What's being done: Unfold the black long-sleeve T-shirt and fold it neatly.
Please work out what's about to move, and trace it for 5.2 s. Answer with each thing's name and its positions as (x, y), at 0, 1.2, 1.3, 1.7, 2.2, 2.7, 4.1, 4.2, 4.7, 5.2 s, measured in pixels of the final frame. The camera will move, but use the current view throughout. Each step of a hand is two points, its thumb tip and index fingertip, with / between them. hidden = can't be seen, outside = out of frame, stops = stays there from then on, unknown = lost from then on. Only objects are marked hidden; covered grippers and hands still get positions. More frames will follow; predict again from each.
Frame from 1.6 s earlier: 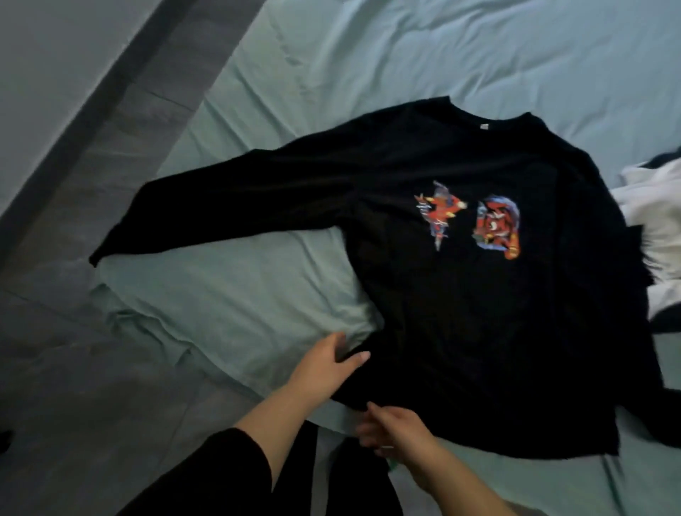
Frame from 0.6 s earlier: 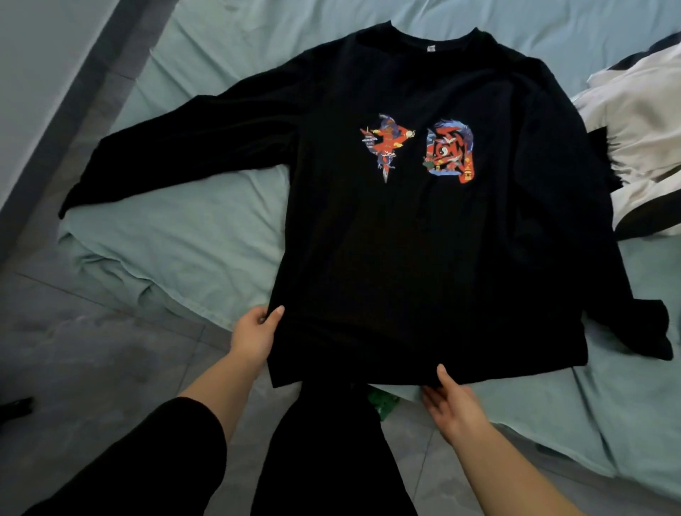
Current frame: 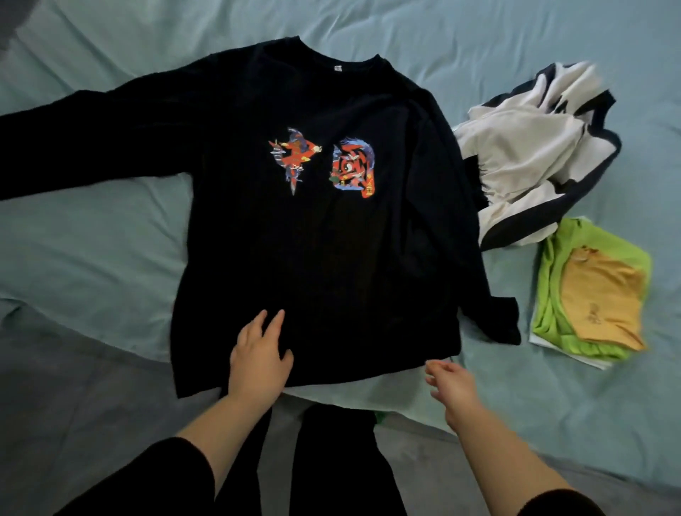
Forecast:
black long-sleeve T-shirt: (319, 213) (319, 213) (321, 226) (363, 239) (439, 210) (522, 195) (392, 200) (377, 196) (332, 208) (328, 215)
left hand: (290, 346)/(277, 306) (478, 386)/(461, 341) (483, 369)/(461, 330) (554, 313)/(529, 265) outside outside outside (582, 88)/(569, 102) (257, 134)/(255, 129) (220, 142)/(197, 125)
right hand: (427, 366)/(424, 368) (502, 341)/(500, 313) (518, 324)/(511, 311) (652, 277)/(654, 269) outside outside (620, 136)/(588, 137) (558, 143)/(543, 142) (360, 175)/(360, 177) (367, 192)/(366, 193)

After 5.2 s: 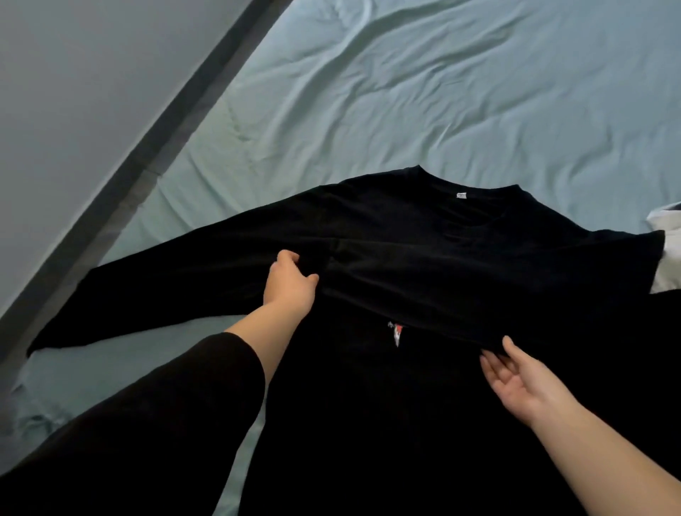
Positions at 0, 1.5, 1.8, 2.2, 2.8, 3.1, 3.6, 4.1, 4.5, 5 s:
black long-sleeve T-shirt: (436, 356) (474, 357) (483, 355) (484, 355) (445, 357) (445, 357) (445, 357) (445, 357) (445, 357) (347, 304)
left hand: (313, 274)/(291, 255) (592, 198)/(599, 195) (658, 218)/(612, 222) (653, 215)/(634, 198) (460, 283)/(447, 245) (426, 288)/(401, 245) (401, 290)/(396, 252) (203, 320)/(197, 280) (119, 332)/(101, 292) (19, 326)/(26, 291)
right hand: (497, 337)/(494, 336) (657, 359)/(630, 353) (678, 347)/(639, 350) (677, 355)/(650, 363) (547, 285)/(567, 254) (542, 283)/(571, 253) (412, 286)/(431, 255) (283, 283)/(325, 258) (164, 327)/(179, 281) (125, 315)/(121, 280)

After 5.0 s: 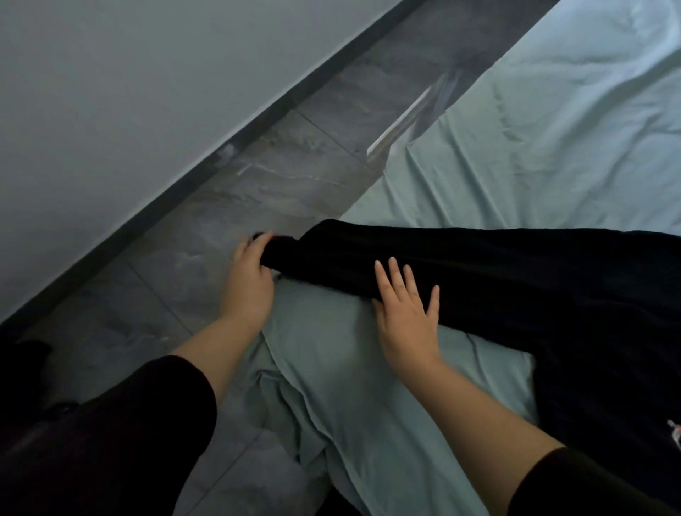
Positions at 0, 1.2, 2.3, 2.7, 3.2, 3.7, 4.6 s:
black long-sleeve T-shirt: (617, 372) outside (620, 443) (672, 466) stops
left hand: (259, 266)/(269, 231) (564, 374)/(585, 315) outside/(675, 343) outside outside outside outside
right hand: (376, 296)/(381, 258) outside outside outside outside outside outside

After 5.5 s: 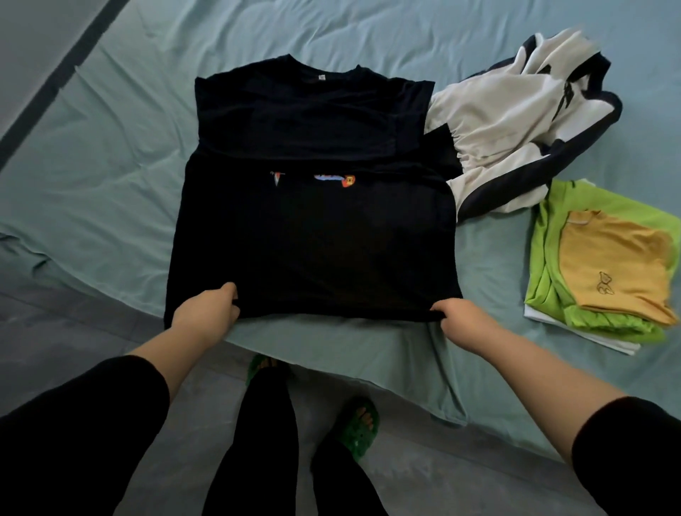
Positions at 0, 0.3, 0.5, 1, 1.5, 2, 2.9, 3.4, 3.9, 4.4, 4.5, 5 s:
black long-sleeve T-shirt: (314, 197) (310, 184) (307, 177) (303, 149) (305, 144) (307, 126) (307, 126) (308, 130) (284, 188) (277, 204) (279, 205) (273, 202)
left hand: (234, 305)/(233, 296) (238, 236)/(248, 228) (254, 200)/(254, 201) (258, 71)/(261, 76) (240, 79)/(228, 82) (280, 98)/(275, 65) (273, 172)/(269, 167) (214, 166)/(220, 168) (153, 232)/(155, 230) (260, 257)/(265, 264) (285, 268)/(283, 277) (286, 276)/(280, 284)
right hand: (451, 315)/(428, 307) (427, 265)/(423, 260) (399, 219)/(404, 221) (402, 103)/(403, 109) (400, 96)/(403, 105) (337, 101)/(346, 75) (335, 167)/(335, 175) (373, 170)/(370, 175) (340, 254)/(340, 260) (336, 258)/(327, 271) (357, 256)/(348, 265) (401, 272)/(403, 270)

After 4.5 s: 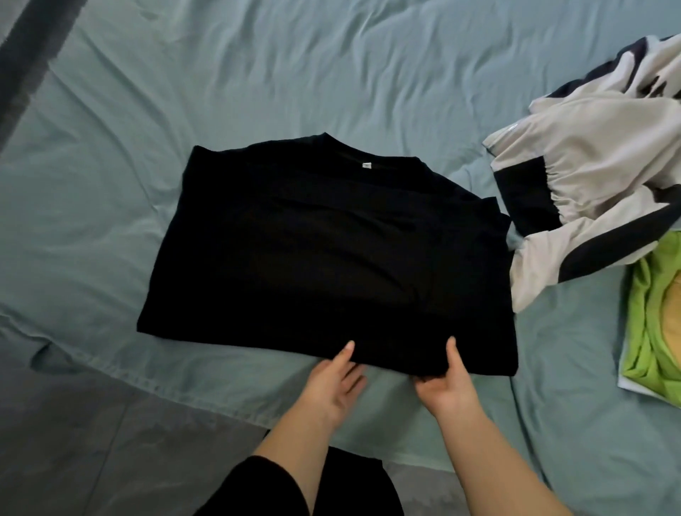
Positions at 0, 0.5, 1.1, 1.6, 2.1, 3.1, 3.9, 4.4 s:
black long-sleeve T-shirt: (340, 261) (335, 259) (351, 261) (354, 257) (328, 258) (257, 241) stops
left hand: (356, 346)/(351, 351) (355, 353)/(346, 359) (528, 278)/(461, 245) (487, 247)/(465, 220) (378, 203)/(387, 197) (219, 219)/(203, 230) (267, 206)/(268, 164) (252, 253)/(249, 210)
right hand: (443, 331)/(425, 334) (498, 354)/(495, 345) (492, 367)/(490, 358) (483, 364)/(474, 355) (323, 360)/(323, 343) (215, 290)/(210, 282) (277, 198)/(287, 167) (292, 265)/(301, 233)

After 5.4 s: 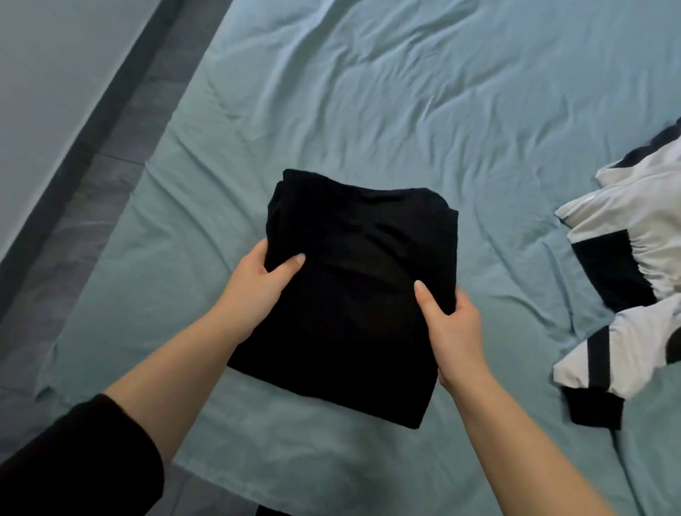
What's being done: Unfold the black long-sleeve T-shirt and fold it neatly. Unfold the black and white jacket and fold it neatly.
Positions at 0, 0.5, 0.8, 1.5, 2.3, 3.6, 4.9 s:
black long-sleeve T-shirt: (351, 293) (334, 216) stops
black and white jacket: (630, 255) (630, 255) (630, 255) (630, 255) (660, 257) (530, 408) (464, 440)
left hand: (305, 254)/(305, 241) (326, 249)/(313, 191) (315, 286)/(329, 240) (554, 416)/(533, 360) (576, 405)/(571, 394) outside (517, 381)/(505, 344)
right hand: (418, 283)/(422, 273) (369, 274)/(400, 230) (361, 315)/(360, 271) (597, 390)/(632, 339) (604, 458)/(601, 446) outside (650, 484)/(635, 477)

